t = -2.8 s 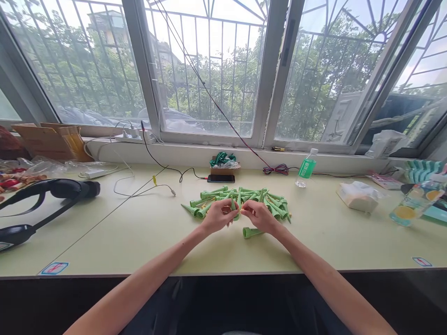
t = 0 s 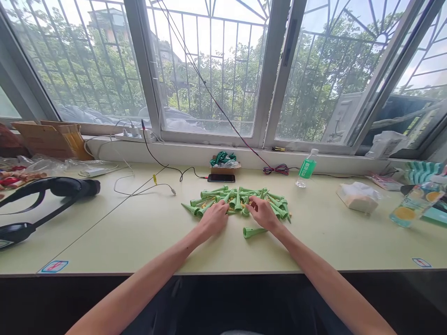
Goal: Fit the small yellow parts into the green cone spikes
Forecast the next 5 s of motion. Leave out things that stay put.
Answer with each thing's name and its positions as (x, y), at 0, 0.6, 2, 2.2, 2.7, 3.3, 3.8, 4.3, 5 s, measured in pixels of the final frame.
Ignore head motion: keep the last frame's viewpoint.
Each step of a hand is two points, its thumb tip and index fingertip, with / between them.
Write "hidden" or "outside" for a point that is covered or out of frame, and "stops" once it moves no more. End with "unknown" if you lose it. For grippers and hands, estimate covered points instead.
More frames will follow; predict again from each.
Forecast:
green cone spike: (247, 209) (247, 207) (233, 213) stops
left hand: (226, 214)/(228, 216) (222, 215)/(228, 213) (240, 208)/(235, 208) (238, 205)/(233, 206) (237, 205)/(233, 208) (237, 210)/(235, 209) (234, 210)/(232, 210) stops
right hand: (247, 205)/(247, 205) (253, 199)/(256, 198) (242, 208)/(244, 210) (243, 207)/(244, 210) (244, 206)/(244, 208) (243, 208)/(245, 210) (244, 207)/(240, 207) (243, 208)/(241, 206) (240, 214)/(238, 210)

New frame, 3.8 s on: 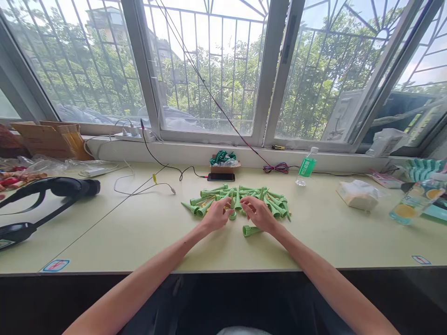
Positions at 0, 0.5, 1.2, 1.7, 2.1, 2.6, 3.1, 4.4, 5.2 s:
left hand: (234, 209)/(232, 209) (236, 210)/(233, 212) (235, 207)/(231, 212) (236, 208)/(232, 212) (237, 208)/(232, 212) (236, 216)/(235, 216) (235, 217)/(236, 218) (237, 210)/(236, 210) (238, 211)/(237, 211)
right hand: (243, 205)/(240, 206) (242, 206)/(240, 204) (240, 213)/(237, 209) (240, 214)/(237, 210) (240, 213)/(238, 211) (240, 213)/(239, 212) (242, 213)/(239, 213) (241, 210)/(242, 216) (241, 210)/(247, 219)

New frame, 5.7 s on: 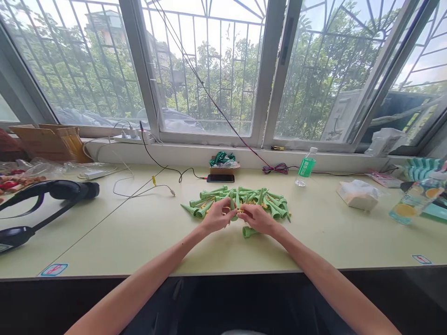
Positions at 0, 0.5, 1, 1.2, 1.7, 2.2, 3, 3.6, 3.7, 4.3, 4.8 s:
right hand: (239, 214)/(246, 220) (240, 209)/(247, 220) (241, 210)/(247, 220) (241, 209)/(247, 218) (242, 209)/(242, 215) (240, 212)/(238, 210) (240, 213)/(243, 221) (241, 212)/(244, 219) (241, 212)/(245, 219) (241, 211)/(246, 219) (239, 216)/(238, 213)

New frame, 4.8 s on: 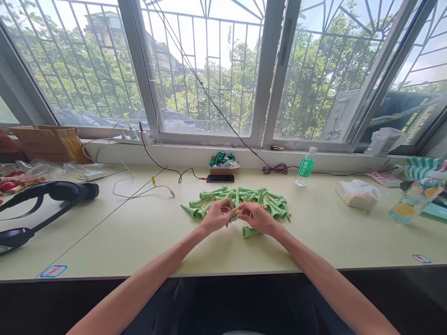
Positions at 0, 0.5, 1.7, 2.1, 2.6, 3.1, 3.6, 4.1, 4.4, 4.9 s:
right hand: (239, 216)/(238, 213) (240, 216)/(238, 214) (240, 211)/(247, 220) (241, 210)/(247, 219) (241, 210)/(247, 220) (240, 213)/(239, 213) (239, 215)/(237, 211) (239, 215)/(238, 215) (240, 214)/(242, 219) (241, 212)/(247, 222)

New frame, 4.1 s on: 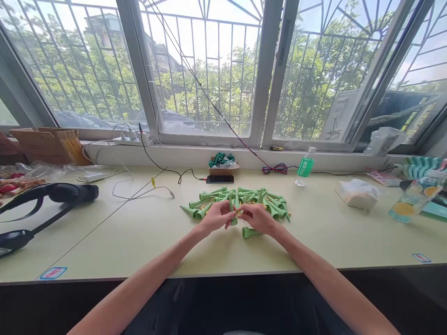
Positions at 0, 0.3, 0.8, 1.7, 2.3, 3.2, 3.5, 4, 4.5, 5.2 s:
right hand: (239, 216)/(238, 215) (240, 214)/(242, 220) (240, 213)/(246, 222) (241, 212)/(240, 217) (240, 213)/(240, 217) (240, 216)/(238, 213) stops

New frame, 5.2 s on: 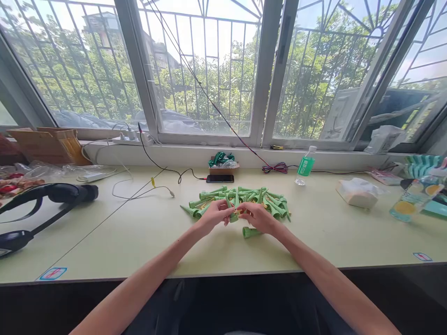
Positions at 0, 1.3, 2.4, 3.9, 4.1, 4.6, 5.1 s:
right hand: (240, 215)/(237, 213) (241, 213)/(246, 221) (239, 215)/(236, 210) (240, 213)/(243, 221) (240, 213)/(245, 222) stops

